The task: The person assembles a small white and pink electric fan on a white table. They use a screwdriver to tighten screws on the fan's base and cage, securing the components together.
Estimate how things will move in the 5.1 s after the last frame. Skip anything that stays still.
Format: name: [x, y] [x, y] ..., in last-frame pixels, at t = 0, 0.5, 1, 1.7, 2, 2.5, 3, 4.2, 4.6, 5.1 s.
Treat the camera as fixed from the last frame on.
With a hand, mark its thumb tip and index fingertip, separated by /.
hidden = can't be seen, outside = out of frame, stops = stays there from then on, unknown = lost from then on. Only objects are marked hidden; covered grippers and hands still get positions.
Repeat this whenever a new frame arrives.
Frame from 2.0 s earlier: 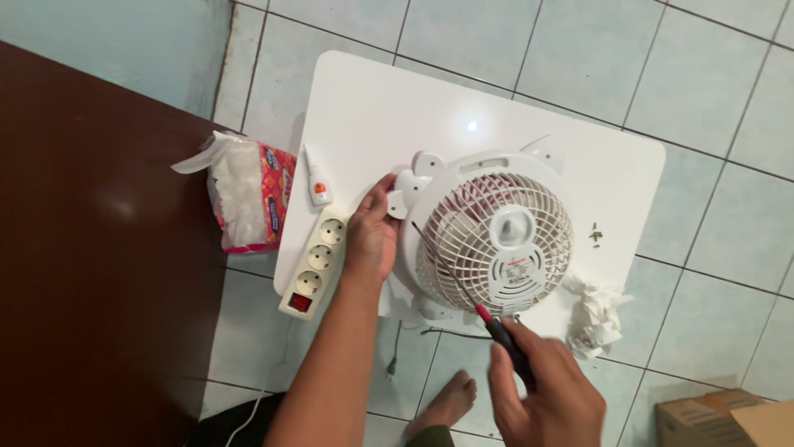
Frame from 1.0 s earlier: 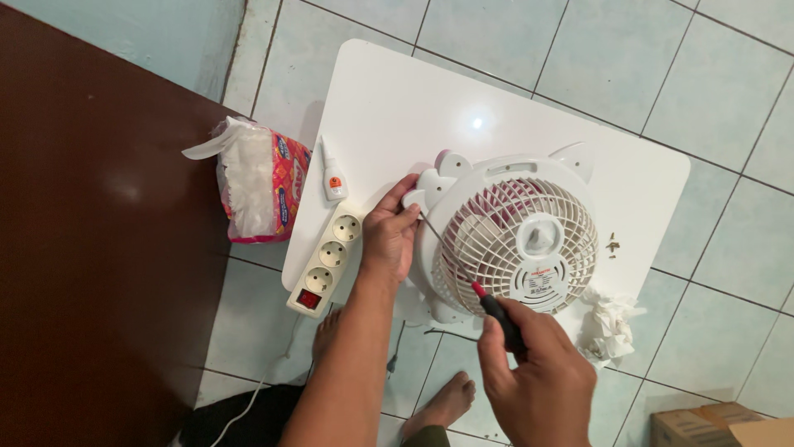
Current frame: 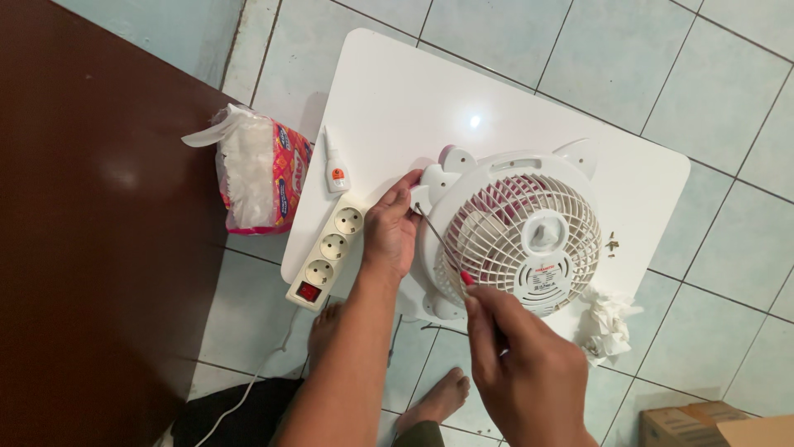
screwdriver with red and black handle: [466, 278] [472, 245] [457, 251] [465, 241] [468, 245] [419, 305] [409, 302] [488, 217] [476, 221] [486, 232]
right hand: [472, 305]/[478, 291] [489, 280]/[520, 245] [467, 283]/[508, 244] [476, 270]/[515, 249] [477, 274]/[519, 245] [414, 333]/[417, 266] [398, 378]/[405, 288] [513, 230]/[532, 217] [498, 238]/[514, 236] [496, 247]/[536, 225]

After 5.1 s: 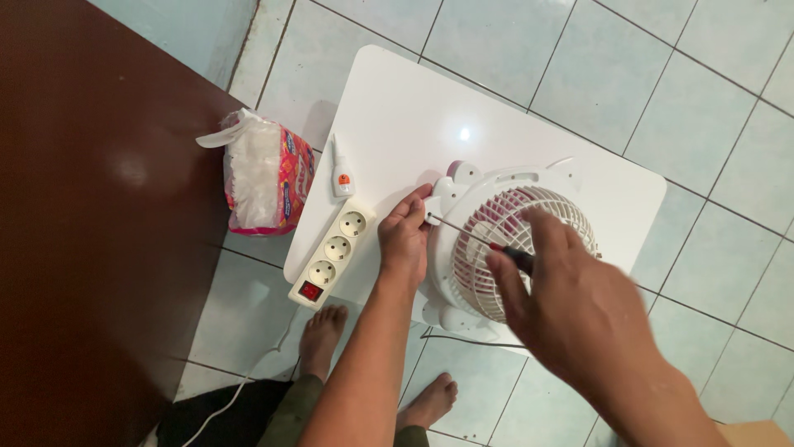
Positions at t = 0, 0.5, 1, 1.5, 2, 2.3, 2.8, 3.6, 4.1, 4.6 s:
white and pink electric fan: [511, 248] [510, 248] [511, 248] [512, 252] [511, 257] [509, 259] [531, 265] [534, 252] [540, 257] [540, 257]
screwdriver with red and black handle: [494, 246] [482, 249] [479, 241] [481, 247] [480, 269] [489, 290] [647, 346] [609, 288] [643, 346] [636, 257]
left hand: [419, 199]/[429, 188] [417, 201]/[428, 190] [418, 203]/[428, 191] [421, 207]/[429, 196] [418, 211]/[428, 199] [416, 209]/[426, 197] [453, 214]/[464, 192] [414, 219]/[404, 201] [475, 337]/[477, 335] [584, 302]/[580, 297]
right hand: [504, 260]/[540, 241] [496, 267]/[524, 248] [498, 267]/[528, 249] [496, 271]/[525, 263] [487, 291]/[510, 296] [513, 305]/[525, 346] [633, 376]/[606, 358] [597, 312]/[580, 296] [640, 351]/[628, 348] [621, 257]/[625, 260]

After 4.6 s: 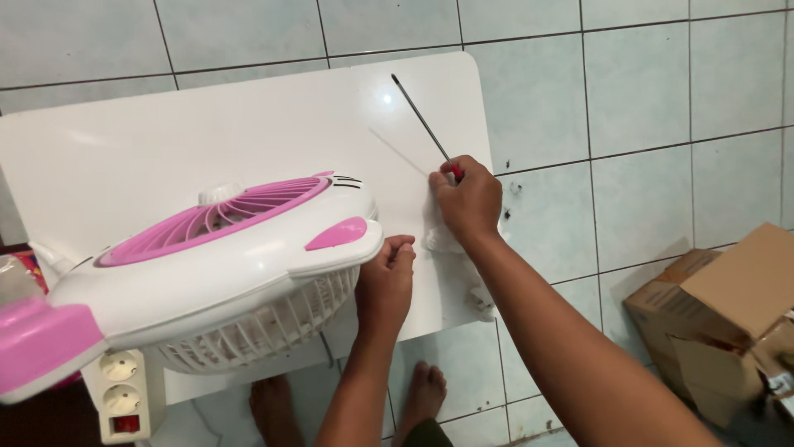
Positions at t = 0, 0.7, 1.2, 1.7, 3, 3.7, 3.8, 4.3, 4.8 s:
white and pink electric fan: [230, 273] [230, 273] [211, 277] [232, 250] [277, 254] [289, 258] [289, 259] [292, 260] [301, 264]
screwdriver with red and black handle: [452, 165] [471, 244] [401, 314] [359, 307] [240, 131] [263, 144] [272, 145] [272, 154] [273, 140]
left hand: [409, 249]/[411, 243] [251, 410]/[236, 428] [116, 368]/[46, 286] [140, 281]/[109, 215] [186, 192]/[194, 179] [206, 201]/[192, 196] [204, 203]/[201, 195] [211, 201]/[190, 196] [221, 201]/[208, 188]
right hand: [435, 174]/[446, 174] [434, 250]/[436, 253] [331, 333]/[346, 323] [280, 328]/[304, 311] [219, 173]/[240, 172] [244, 182]/[260, 181] [252, 179]/[268, 178] [251, 182]/[278, 183] [261, 180]/[281, 178]

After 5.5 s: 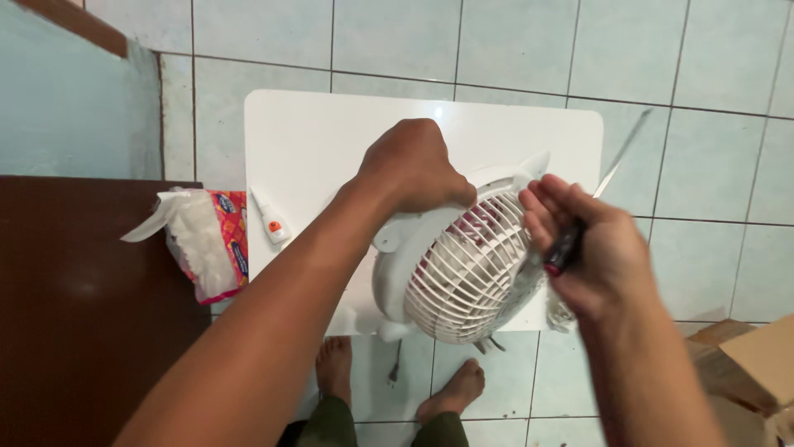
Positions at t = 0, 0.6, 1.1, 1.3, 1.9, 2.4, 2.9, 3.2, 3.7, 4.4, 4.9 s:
white and pink electric fan: [462, 255] [492, 240] [497, 234] [500, 233] [499, 230] [503, 232] [474, 214] [462, 219] [468, 254] [478, 286] [481, 291]
screwdriver with red and black handle: [586, 209] [590, 184] [592, 156] [588, 144] [578, 129] [561, 133] [562, 149] [567, 182] [602, 261] [563, 336] [568, 358]
small metal screw: hidden hidden hidden hidden hidden hidden hidden hidden hidden [528, 322] [533, 345]
left hand: [460, 204]/[428, 190] [517, 188]/[484, 175] [517, 181]/[500, 169] [521, 175]/[502, 162] [518, 167]/[497, 151] [525, 166]/[504, 152] [481, 161]/[452, 141] [447, 185]/[436, 155] [456, 241]/[450, 210] [454, 328]/[464, 280] [539, 374]/[539, 346]
right hand: [582, 186]/[550, 184] [542, 178]/[542, 183] [542, 164]/[544, 168] [543, 155]/[544, 159] [533, 153]/[536, 161] [525, 155]/[544, 170] [543, 158]/[547, 178] [537, 185]/[528, 197] [566, 257]/[560, 259] [531, 327]/[526, 334] [537, 353]/[528, 352]

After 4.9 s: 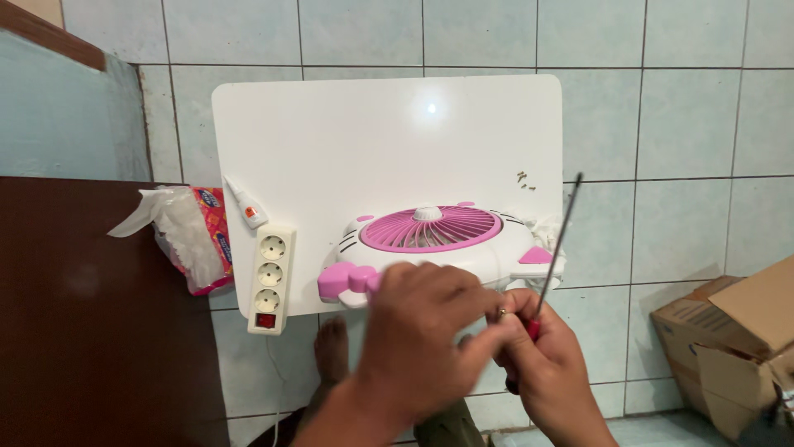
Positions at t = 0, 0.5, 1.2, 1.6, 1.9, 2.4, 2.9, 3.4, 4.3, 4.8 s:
white and pink electric fan: [434, 255] [434, 255] [447, 252] [452, 204] [445, 188] stops
screwdriver with red and black handle: [536, 320] [565, 331] [563, 315] [569, 236] [517, 148] [501, 145] [519, 149] [501, 266] [490, 260] [511, 259]
small metal screw: [502, 310] [502, 305] [501, 298] [484, 211] [471, 140] [466, 136] [457, 141] [447, 146] [445, 146] [456, 142]
left hand: [494, 329]/[491, 302] [494, 328]/[508, 321] [433, 295]/[446, 237] [434, 202]/[452, 156] [437, 162]/[450, 134] [435, 150]/[427, 132] [433, 153]/[434, 129] [430, 157]/[441, 135] stops
right hand: [505, 317]/[500, 318] [525, 322]/[516, 341] [512, 308]/[509, 308] [510, 222]/[512, 220] [479, 148]/[483, 148] [470, 139]/[477, 139] [475, 144]/[490, 151] [496, 282]/[500, 243] [483, 275]/[484, 239] [506, 276]/[505, 242]

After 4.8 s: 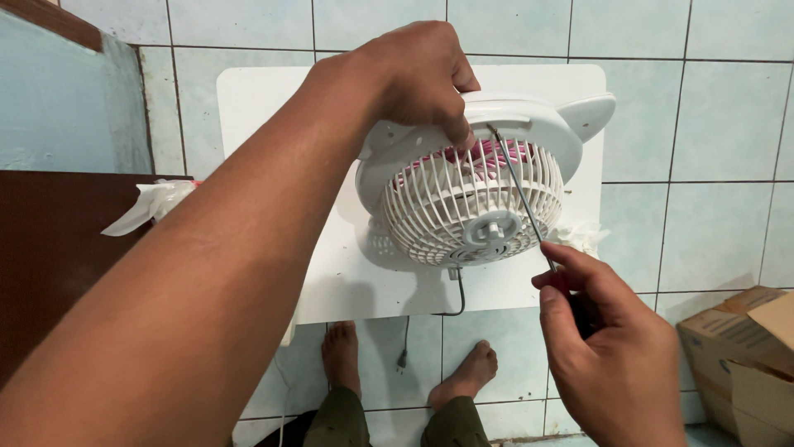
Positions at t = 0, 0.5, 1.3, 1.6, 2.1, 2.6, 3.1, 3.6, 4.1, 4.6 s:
white and pink electric fan: [470, 183] [469, 184] [469, 185] [468, 191] [465, 202] [461, 208] stops
screwdriver with red and black handle: [555, 272] [558, 271] [552, 263] [538, 244] [551, 230] [575, 220] [580, 217] [577, 214] [574, 222] [570, 219]
small metal screw: [491, 128] [495, 126] [497, 121] [483, 113] [464, 129] [464, 141] stops
left hand: [454, 149]/[472, 116] [453, 150]/[469, 120] [453, 144]/[445, 126] [443, 144]/[446, 129] [436, 153]/[441, 141] [434, 158]/[435, 149] [433, 159]/[436, 150] [433, 160]/[437, 151] [435, 161]/[423, 153] [443, 154]/[412, 152]
right hand: [548, 292]/[547, 250] [550, 291]/[550, 249] [544, 279]/[544, 237] [531, 260]/[536, 224] [551, 246]/[543, 217] [581, 237]/[567, 211] [584, 233]/[571, 208] [584, 230]/[570, 204] [580, 228]/[567, 211] [570, 234]/[561, 209]

